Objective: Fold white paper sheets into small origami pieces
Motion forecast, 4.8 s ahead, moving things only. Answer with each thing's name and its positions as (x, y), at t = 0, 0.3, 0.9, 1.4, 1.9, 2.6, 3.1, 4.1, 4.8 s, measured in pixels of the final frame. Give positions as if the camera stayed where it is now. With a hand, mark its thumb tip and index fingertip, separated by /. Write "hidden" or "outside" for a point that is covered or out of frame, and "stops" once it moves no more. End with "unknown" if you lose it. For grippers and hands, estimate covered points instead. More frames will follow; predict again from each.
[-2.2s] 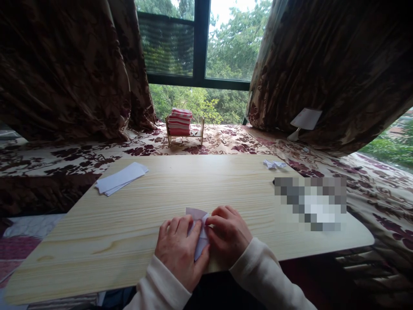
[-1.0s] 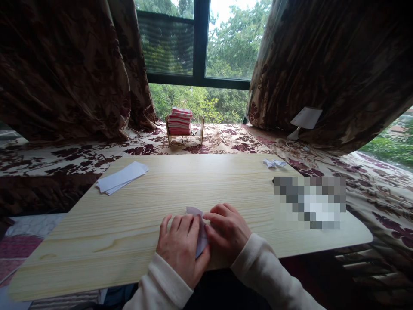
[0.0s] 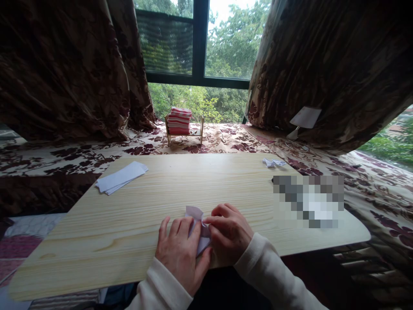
left hand: (209, 245)/(204, 226) (209, 244)/(204, 221) (209, 247)/(208, 223) (182, 216)/(182, 208) (188, 221)/(189, 223) (195, 231)/(199, 225) (192, 233)/(198, 226) (190, 235)/(198, 230) (191, 238)/(199, 227)
right hand: (212, 227)/(201, 224) (211, 228)/(207, 232) (211, 233)/(212, 236) (212, 234)/(207, 231) (212, 233)/(212, 234) (212, 233)/(212, 234) (212, 233)/(210, 231) (211, 231)/(204, 225) (210, 228)/(207, 227)

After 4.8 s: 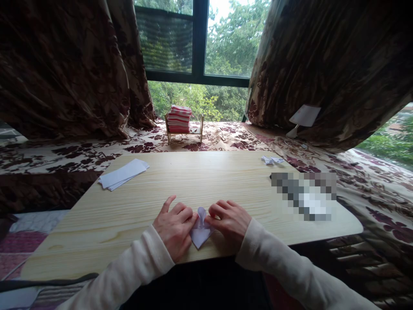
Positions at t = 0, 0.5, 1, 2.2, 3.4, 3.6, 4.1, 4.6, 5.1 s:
white folded origami paper: (201, 230) (200, 229) (200, 229) (201, 225) (204, 228) (202, 228) (203, 218) stops
left hand: (192, 231)/(199, 220) (188, 229)/(198, 219) (188, 236)/(198, 223) (195, 236)/(200, 222) (196, 255)/(205, 230) (199, 263)/(205, 233) (211, 255)/(210, 221) (214, 255)/(211, 220) (221, 249)/(209, 217)
right hand: (210, 222)/(207, 221) (213, 223)/(208, 223) (213, 224)/(207, 222) (211, 224)/(204, 221) (213, 223)/(206, 223) (213, 225)/(206, 224) (216, 224)/(207, 223) (217, 218)/(203, 218) (217, 207)/(205, 203)

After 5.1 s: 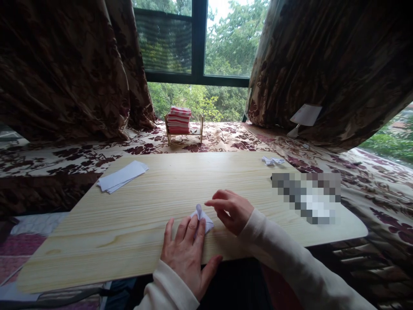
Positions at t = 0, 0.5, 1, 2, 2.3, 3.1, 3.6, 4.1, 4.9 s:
right hand: (217, 210)/(203, 206) (200, 213)/(196, 215) (198, 208)/(201, 213) (199, 205)/(202, 208) (208, 197)/(200, 198) (201, 203)/(195, 206) (198, 211)/(195, 211) unknown

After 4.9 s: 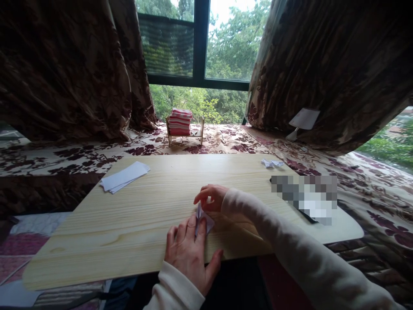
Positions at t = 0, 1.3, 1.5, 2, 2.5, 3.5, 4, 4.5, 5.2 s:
white folded origami paper: (205, 220) (206, 225) (206, 225) (208, 226) (204, 221) (203, 220) (204, 220) (200, 219) (198, 214)
right hand: (204, 208)/(195, 207) (198, 216)/(203, 215) (197, 215)/(202, 216) (197, 214)/(200, 214) (208, 202)/(203, 203) (220, 226)/(214, 228) (211, 216)/(198, 212) (204, 214)/(195, 212) (199, 213)/(199, 217)

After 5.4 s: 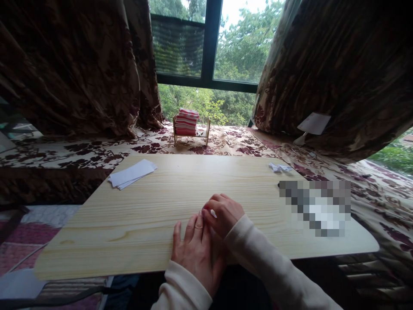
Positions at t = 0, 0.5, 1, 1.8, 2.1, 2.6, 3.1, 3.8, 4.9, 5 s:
right hand: (206, 209)/(206, 213) (205, 208)/(207, 212) (206, 209)/(203, 208) (208, 210)/(212, 212) (209, 209)/(209, 210) (210, 209)/(206, 204) (204, 209)/(207, 214) (208, 213)/(205, 216) (212, 215)/(208, 216) (215, 213)/(210, 213)

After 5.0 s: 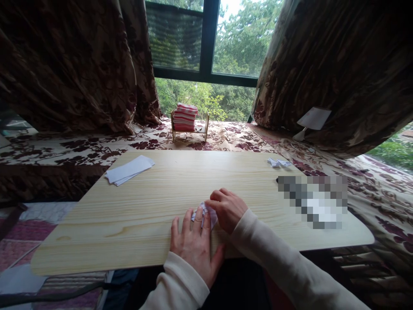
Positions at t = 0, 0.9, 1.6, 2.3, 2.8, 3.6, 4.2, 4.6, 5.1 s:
white folded origami paper: (205, 215) (205, 217) (210, 219) (209, 217) (207, 217) (209, 219) (212, 225) (216, 226) (212, 225)
left hand: (221, 242)/(210, 214) (222, 242)/(211, 214) (210, 218)/(210, 210) (199, 219)/(204, 213) (199, 220)/(204, 213) (197, 220)/(203, 209) (196, 218)/(199, 215) (195, 218)/(199, 215) (206, 150)/(208, 151)
right hand: (213, 208)/(208, 208) (215, 217)/(209, 212) (215, 216)/(210, 214) (226, 218)/(217, 215) (224, 219)/(214, 215) (226, 213)/(214, 204) (209, 210)/(205, 202) (217, 215)/(209, 208) (217, 213)/(216, 210)

